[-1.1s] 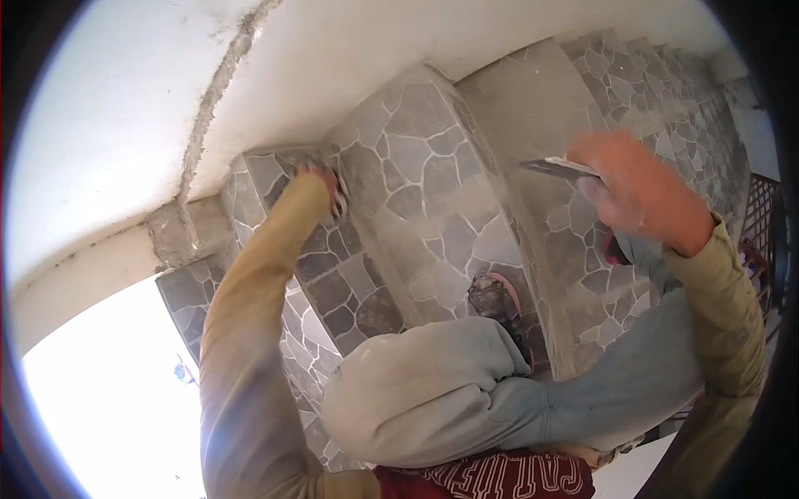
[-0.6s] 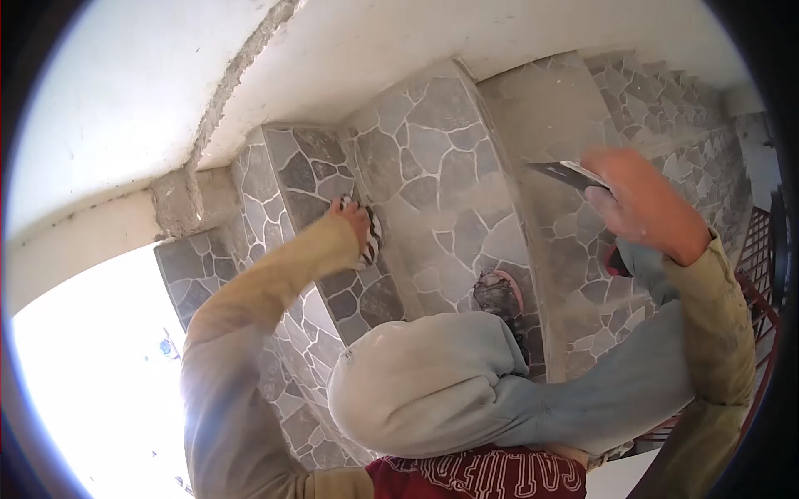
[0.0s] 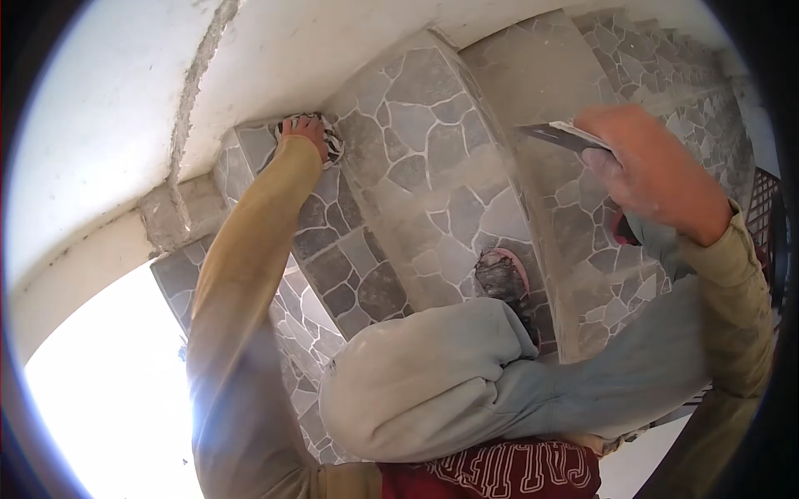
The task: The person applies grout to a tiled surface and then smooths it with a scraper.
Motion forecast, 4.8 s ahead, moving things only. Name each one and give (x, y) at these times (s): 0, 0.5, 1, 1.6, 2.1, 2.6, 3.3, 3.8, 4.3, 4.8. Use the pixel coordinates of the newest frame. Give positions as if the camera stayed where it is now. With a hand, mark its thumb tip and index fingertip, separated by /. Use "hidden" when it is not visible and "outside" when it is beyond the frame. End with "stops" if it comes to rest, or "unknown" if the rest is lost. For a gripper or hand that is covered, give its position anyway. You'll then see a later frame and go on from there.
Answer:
black and white striped cloth: (315, 137) (316, 139) (336, 169) (274, 205) (286, 205) stops
black scraper with white edge: (564, 136) (579, 136) (570, 140) (390, 139) (323, 130) (321, 125) (320, 121) (313, 121) (302, 129) (308, 126)
left hand: (322, 150)/(322, 129) (325, 152)/(323, 136) (336, 189)/(336, 170) (279, 228)/(278, 202) (289, 231)/(293, 210) stops
right hand: (600, 156)/(584, 123) (614, 160)/(600, 127) (601, 166)/(587, 136) (388, 153)/(402, 152) (323, 143)/(326, 141) (322, 141)/(325, 141) (319, 132)/(328, 133) (313, 132)/(319, 133) stops

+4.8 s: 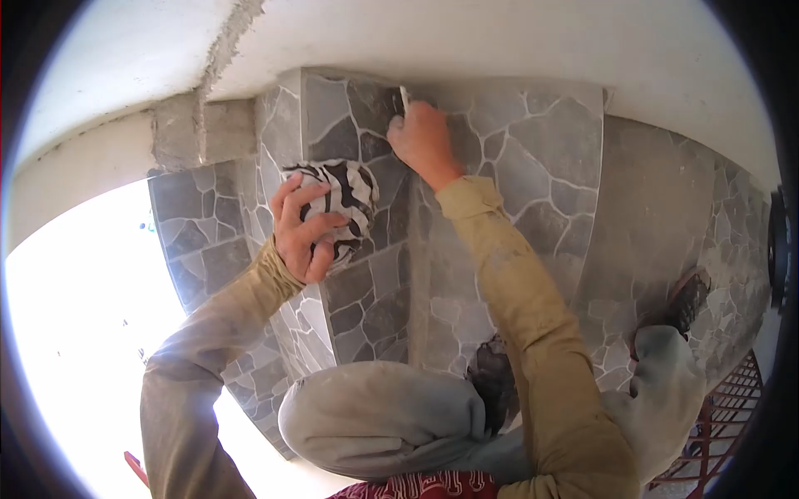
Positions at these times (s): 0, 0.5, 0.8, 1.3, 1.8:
black scraper with white edge: (399, 104) (417, 101) (411, 102) (420, 100) (407, 101)

